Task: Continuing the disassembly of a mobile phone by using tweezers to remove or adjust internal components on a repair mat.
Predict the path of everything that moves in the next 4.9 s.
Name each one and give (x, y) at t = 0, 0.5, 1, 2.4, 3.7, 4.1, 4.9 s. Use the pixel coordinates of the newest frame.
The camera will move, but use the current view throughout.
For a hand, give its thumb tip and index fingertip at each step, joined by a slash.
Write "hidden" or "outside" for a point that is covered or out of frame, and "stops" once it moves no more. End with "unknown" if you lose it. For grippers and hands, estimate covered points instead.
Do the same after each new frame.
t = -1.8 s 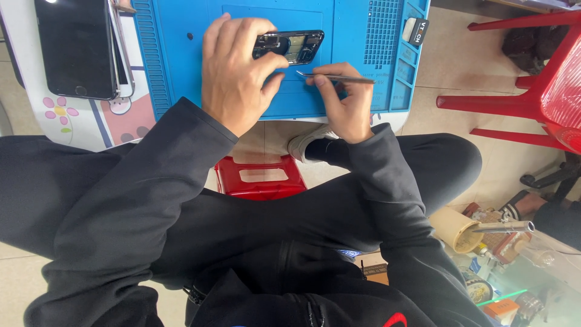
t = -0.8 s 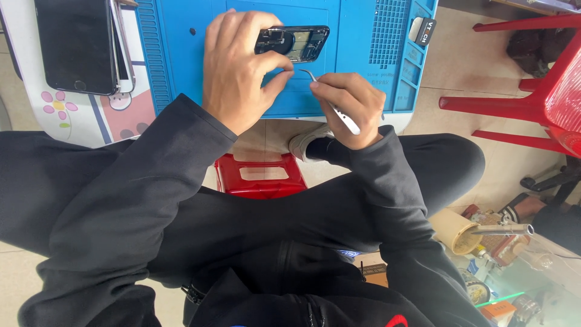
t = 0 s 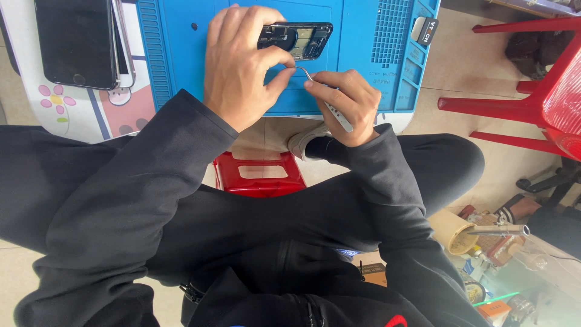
opened black phone housing: (283, 40) (283, 40) (283, 41) (300, 48) (293, 48) (297, 50) (302, 55)
curved metal tweezers: (328, 103) (327, 101) (332, 99) (326, 70) (332, 73) (339, 90) (304, 107)
left hand: (297, 63)/(286, 62) (295, 61)/(284, 63) (297, 63)/(286, 62) (277, 42)/(292, 31) (277, 44)/(290, 20) (267, 52)/(293, 25) (276, 62)/(293, 38)
right hand: (316, 87)/(307, 85) (312, 88)/(306, 85) (311, 88)/(309, 83) (307, 65)/(303, 62) (310, 72)/(317, 62) (321, 91)/(321, 76) (302, 97)/(298, 90)

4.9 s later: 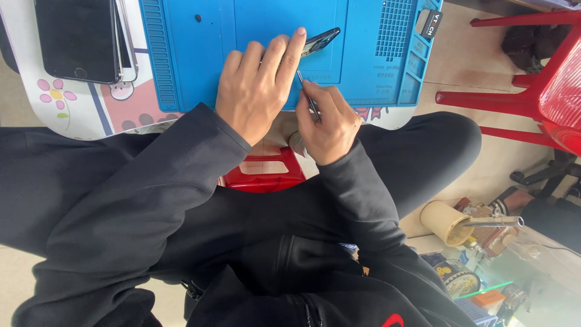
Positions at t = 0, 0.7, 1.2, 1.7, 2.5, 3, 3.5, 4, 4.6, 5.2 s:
opened black phone housing: (309, 46) (310, 45) (309, 45) (307, 43) (288, 47) (281, 27) (284, 27) (293, 32) stops
curved metal tweezers: (310, 100) (308, 99) (307, 99) (310, 97) (338, 88) (361, 72) (342, 79) (321, 74) stops
left hand: (282, 54)/(300, 29) (282, 52)/(300, 29) (282, 51)/(301, 28) (279, 49)/(298, 23) (276, 66)/(292, 20) (265, 44)/(278, 2) (262, 39)/(280, 2) (265, 31)/(284, 12) (269, 32)/(283, 9) (266, 28)/(285, 9)
right hand: (308, 89)/(305, 83) (304, 87)/(302, 81) (303, 87)/(300, 81) (306, 87)/(302, 80) (331, 78)/(325, 74) (357, 66)/(352, 62) (334, 72)/(330, 67) (311, 60)/(306, 59) stops

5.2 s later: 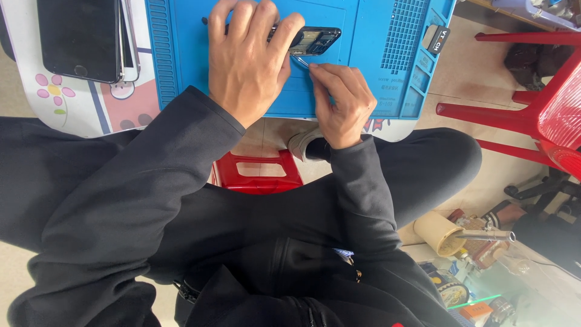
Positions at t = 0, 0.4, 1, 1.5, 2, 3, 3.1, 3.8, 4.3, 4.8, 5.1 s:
opened black phone housing: (300, 41) (296, 39) (297, 39) (286, 41) (285, 43) (286, 49) (284, 50) (279, 51) (281, 44) stops
curved metal tweezers: (323, 84) (363, 81) (356, 37) (346, 35) (346, 38) (346, 51) (345, 52) (337, 60) (336, 55) (337, 54) (336, 50)
left hand: (273, 36)/(293, 20) (277, 42)/(291, 19) (291, 55)/(300, 11) (307, 105)/(295, 62) (301, 101)/(292, 57) (296, 99)/(289, 56) (290, 97)/(287, 57) (296, 95)/(289, 54) (305, 96)/(288, 48) (302, 94)/(285, 53) (304, 94)/(290, 44)
right hand: (315, 70)/(310, 69) (357, 77)/(356, 71) (326, 35)/(331, 23) (322, 34)/(332, 36) (320, 37)/(331, 40) (322, 47)/(331, 49) (321, 50)/(330, 50) (315, 57)/(323, 54) (315, 53)/(320, 50) (314, 54)/(320, 51) (314, 49)/(321, 49)

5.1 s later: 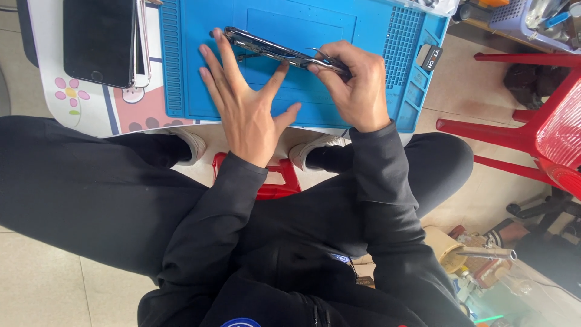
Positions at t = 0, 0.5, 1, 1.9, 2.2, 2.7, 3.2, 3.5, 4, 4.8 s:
curved metal tweezers: (332, 64) (331, 65) (331, 65) (335, 68) (333, 70) (382, 90) (360, 93) (371, 99) (392, 101) (367, 99)
right hand: (312, 62)/(318, 62) (311, 64)/(316, 64) (311, 64)/(318, 63) (315, 66)/(317, 65) (311, 71)/(316, 66) (375, 82)/(374, 77) (361, 92)/(371, 82) (386, 112)/(365, 81) (382, 92)/(382, 87) (357, 90)/(357, 86)

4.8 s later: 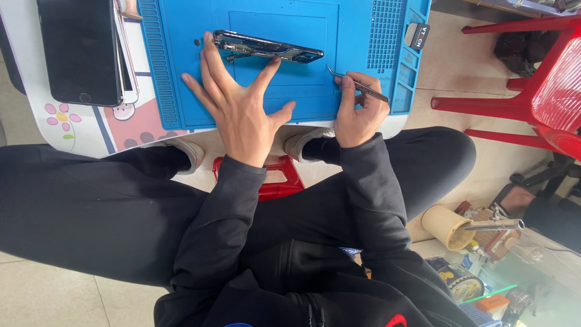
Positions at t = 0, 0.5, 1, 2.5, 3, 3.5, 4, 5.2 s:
curved metal tweezers: (360, 86) (358, 85) (359, 85) (336, 96) (308, 90) (305, 87) (303, 81) (325, 51)
right hand: (348, 78)/(348, 75) (347, 77)/(347, 72) (347, 77)/(348, 72) (327, 88)/(326, 85) (293, 82)/(294, 76) (289, 77)/(288, 72) (287, 69)/(287, 69) (302, 55)/(306, 51)

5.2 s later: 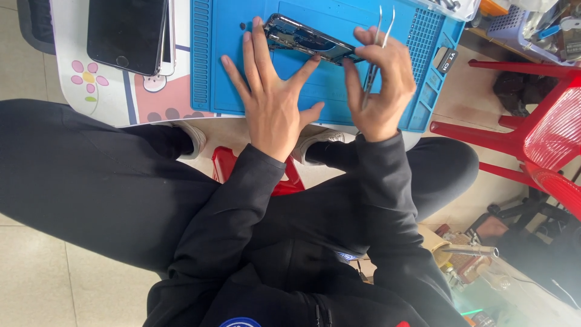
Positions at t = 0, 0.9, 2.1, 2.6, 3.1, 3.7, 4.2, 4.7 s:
opened black phone housing: (313, 42) (315, 44) (329, 46) (332, 44) (330, 46) (333, 46) stops
curved metal tweezers: (375, 57) (370, 58) (368, 58) (367, 56) (377, 61) (363, 89) (356, 75) (354, 76)
left hand: (329, 104)/(320, 54) (326, 106)/(317, 64) (315, 36)/(322, 31) (314, 41)/(320, 31) (315, 38)/(319, 29) (304, 20)/(320, 24) stops
right hand: (349, 57)/(357, 54) (328, 60)/(358, 54) (328, 57)/(360, 53) (330, 54)/(360, 48) (348, 61)/(374, 38) (350, 80)/(349, 76) (344, 65)/(340, 61) (343, 64)/(338, 62)

